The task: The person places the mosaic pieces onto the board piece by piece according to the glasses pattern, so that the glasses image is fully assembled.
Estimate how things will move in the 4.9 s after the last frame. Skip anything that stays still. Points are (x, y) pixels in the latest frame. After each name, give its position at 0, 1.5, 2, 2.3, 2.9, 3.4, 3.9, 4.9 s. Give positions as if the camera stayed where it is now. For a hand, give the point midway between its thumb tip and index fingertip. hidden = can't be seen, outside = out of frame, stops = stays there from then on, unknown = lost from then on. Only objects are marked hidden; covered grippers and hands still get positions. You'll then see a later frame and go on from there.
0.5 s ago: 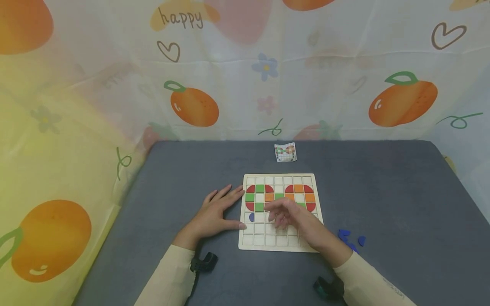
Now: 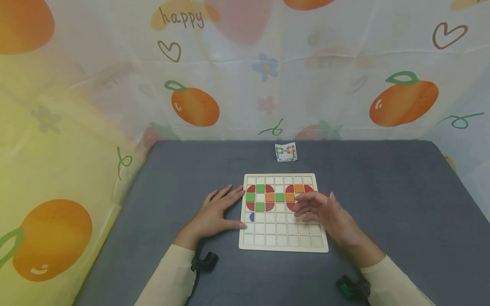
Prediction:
blue semicircle mosaic piece: (343, 238) (343, 238) (339, 227) (337, 224) (335, 223) (332, 220) (317, 222) (260, 231)
right hand: (305, 196) (334, 234) (332, 227) (331, 225) (329, 225) (327, 221) (314, 225) (257, 231)

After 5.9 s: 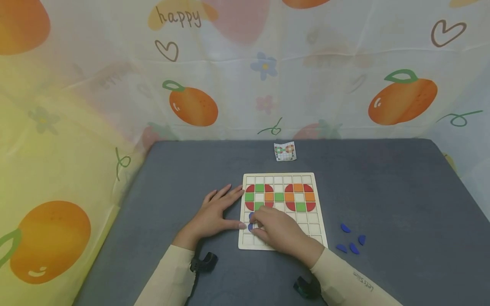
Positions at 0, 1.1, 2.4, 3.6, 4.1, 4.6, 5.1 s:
blue semicircle mosaic piece: (342, 248) (342, 248) (342, 248) (342, 248) (340, 245) (336, 233) (337, 232)
right hand: (246, 226) (247, 226) (309, 198) (330, 236) (329, 239) (329, 235) (329, 234)

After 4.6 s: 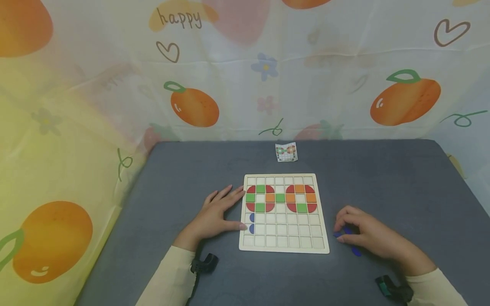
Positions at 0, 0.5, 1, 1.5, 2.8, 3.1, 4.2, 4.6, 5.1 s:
blue semicircle mosaic piece: (338, 235) (339, 234) (337, 231) (338, 219) (295, 225) (282, 232) (263, 242) (257, 239) (258, 238)
right hand: (330, 237) (330, 235) (331, 231) (332, 219) (288, 229) (275, 233) (259, 242) (256, 242) (255, 240)

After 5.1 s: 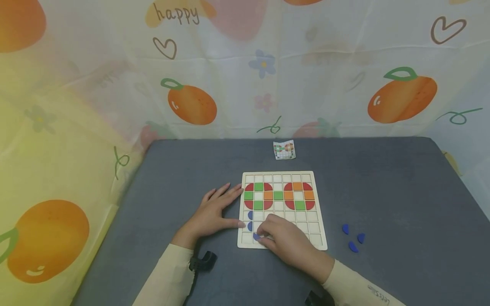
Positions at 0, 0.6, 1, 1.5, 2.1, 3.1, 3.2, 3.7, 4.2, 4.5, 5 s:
blue semicircle mosaic piece: (345, 229) (345, 229) (345, 229) (345, 229) (345, 229) (345, 229) (345, 229) (345, 229) (343, 227) (343, 221) (338, 215)
right hand: (253, 238) (253, 237) (252, 236) (257, 227) (287, 216) (342, 198) (340, 202) (335, 223) (336, 227) (336, 221) (331, 215)

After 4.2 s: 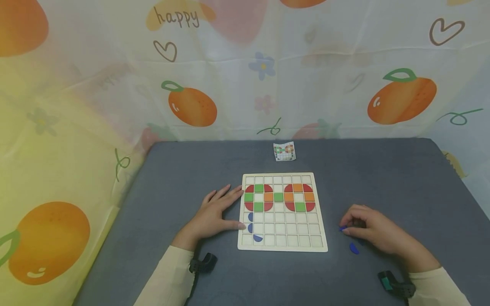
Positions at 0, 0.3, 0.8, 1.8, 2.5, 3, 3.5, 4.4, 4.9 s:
blue semicircle mosaic piece: (344, 228) (344, 222) (338, 216) (311, 216) stops
right hand: (336, 228) (336, 223) (331, 216) (306, 214) (307, 218) (308, 212) (325, 198) (357, 209) (354, 232)

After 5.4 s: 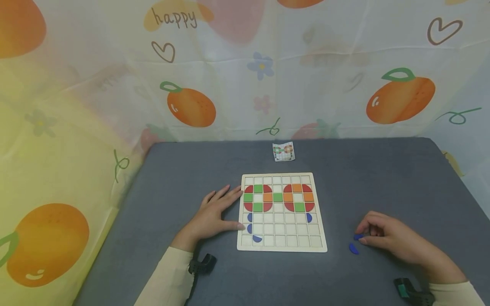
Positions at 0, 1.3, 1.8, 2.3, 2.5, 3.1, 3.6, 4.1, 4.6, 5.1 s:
blue semicircle mosaic piece: (358, 236) (336, 221) (316, 222) (315, 227) (314, 227) stops
right hand: (353, 236) (329, 220) (311, 223) (311, 224) (312, 227) (309, 230) (309, 226) (323, 212) (342, 212) (347, 228)

